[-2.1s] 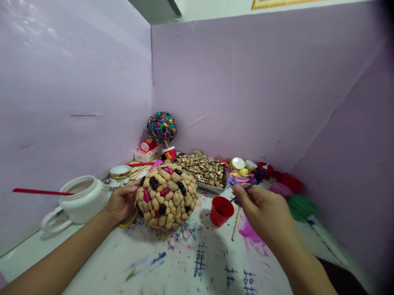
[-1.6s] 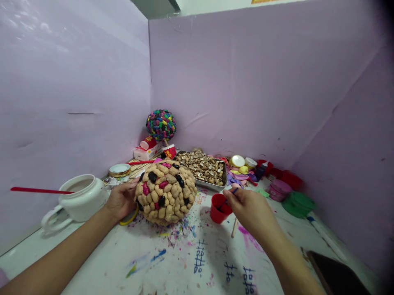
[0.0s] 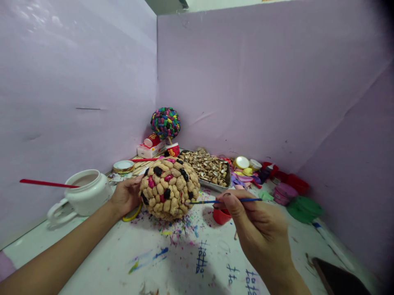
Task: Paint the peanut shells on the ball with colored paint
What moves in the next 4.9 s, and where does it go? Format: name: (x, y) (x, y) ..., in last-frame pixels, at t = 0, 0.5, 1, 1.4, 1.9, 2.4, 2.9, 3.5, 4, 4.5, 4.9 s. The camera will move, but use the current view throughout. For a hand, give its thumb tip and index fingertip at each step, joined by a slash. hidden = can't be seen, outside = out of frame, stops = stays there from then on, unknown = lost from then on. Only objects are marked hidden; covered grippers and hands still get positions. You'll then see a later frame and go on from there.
thin blue paintbrush: (223, 202) (226, 198) (225, 197) (225, 201) (227, 198) (263, 190) (235, 200) (234, 198) (227, 198) (226, 200) (229, 198)
right hand: (226, 195)/(216, 206) (226, 196)/(216, 200) (227, 195)/(216, 198) (226, 195)/(217, 205) (229, 195)/(220, 198) (261, 182)/(251, 191) (231, 192)/(239, 211) (239, 193)/(228, 201) (227, 195)/(217, 197) (228, 194)/(217, 203) (230, 195)/(220, 198)

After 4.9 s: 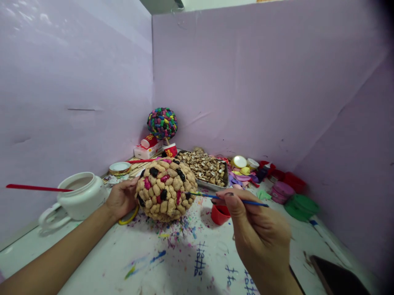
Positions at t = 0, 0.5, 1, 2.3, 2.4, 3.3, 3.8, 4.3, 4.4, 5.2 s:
thin blue paintbrush: (226, 199) (221, 203) (221, 202) (224, 203) (224, 203) (224, 203) (225, 202) (224, 203) (226, 204) (241, 193)
right hand: (226, 196)/(216, 199) (223, 196)/(214, 208) (221, 199)/(212, 203) (223, 198)/(214, 205) (222, 197)/(214, 206) (224, 198)/(214, 206) (225, 197)/(215, 204) (222, 198)/(214, 206) (223, 198)/(215, 206) (240, 183)/(241, 202)

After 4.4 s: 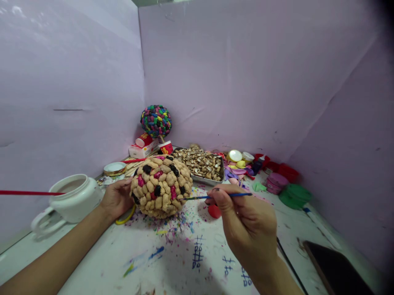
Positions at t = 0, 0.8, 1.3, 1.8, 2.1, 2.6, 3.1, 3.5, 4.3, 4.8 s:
thin blue paintbrush: (217, 197) (234, 185) (205, 194) (207, 197) (208, 193) (208, 196) (234, 179) (234, 187) (248, 184) (219, 187)
left hand: (134, 182)/(139, 173) (134, 183)/(140, 175) (135, 182)/(143, 172) (141, 185)/(154, 177) (139, 183)/(154, 175) (139, 180)/(154, 175) (140, 183)/(152, 177) stops
right hand: (214, 191)/(207, 200) (232, 176)/(235, 194) (194, 202)/(194, 183) (194, 201)/(194, 183) (196, 199)/(196, 183) (200, 202)/(197, 186) (222, 180)/(221, 171) (234, 177)/(240, 199) (264, 175)/(254, 181) (227, 180)/(217, 188)

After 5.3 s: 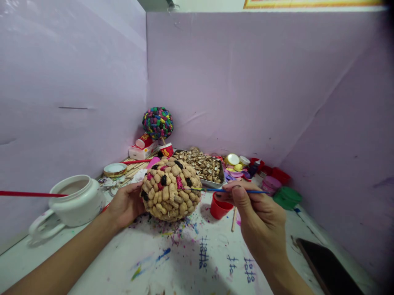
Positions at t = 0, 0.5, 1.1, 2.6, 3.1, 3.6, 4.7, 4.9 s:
thin blue paintbrush: (225, 190) (224, 194) (227, 197) (227, 196) (226, 198) (224, 198) (229, 201) (229, 203)
right hand: (234, 188)/(224, 191) (228, 192)/(219, 195) (230, 195)/(220, 196) (231, 195)/(220, 198) (228, 197)/(220, 199) (227, 197)/(218, 200) (230, 200)/(221, 202) (230, 200)/(220, 204)

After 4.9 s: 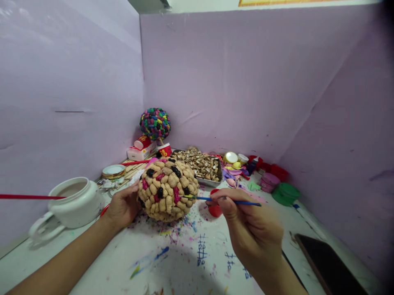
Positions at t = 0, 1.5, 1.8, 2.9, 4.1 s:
peanut shell ball with black and pink spots: (168, 190) (167, 193) (168, 196) (165, 203) (166, 204)
thin blue paintbrush: (220, 200) (244, 183) (263, 182) (249, 192) (234, 199)
left hand: (140, 187)/(148, 174) (139, 187)/(150, 174) (138, 191)/(151, 174) (133, 198)/(147, 182) (133, 197)/(150, 181)
right hand: (221, 197)/(211, 201) (243, 172)/(241, 186) (264, 171)/(256, 182) (259, 184)/(246, 191) (243, 196)/(231, 199)

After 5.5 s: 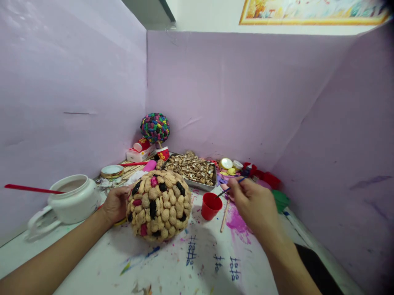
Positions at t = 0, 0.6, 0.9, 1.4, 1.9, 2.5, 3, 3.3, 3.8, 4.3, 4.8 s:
thin blue paintbrush: (232, 187) (242, 184) (228, 190) (215, 192) (221, 194) (218, 190) (218, 190) (218, 191) (217, 192) (218, 193) (228, 189)
left hand: (131, 194)/(148, 175) (131, 195)/(147, 180) (132, 194)/(149, 181) (132, 195)/(149, 179) (132, 194)/(146, 183) (130, 195)/(143, 187) (132, 194)/(144, 185) (133, 195)/(145, 184) (133, 195)/(143, 185) (134, 195)/(142, 187) (134, 193)/(145, 184)
right hand: (228, 179)/(232, 195) (244, 176)/(236, 183) (235, 186)/(224, 190) (223, 188)/(214, 198) (226, 188)/(217, 200) (223, 187)/(213, 192) (224, 186)/(215, 192) (223, 188)/(213, 191) (220, 189)/(213, 191) (223, 189)/(215, 191) (230, 184)/(223, 185)

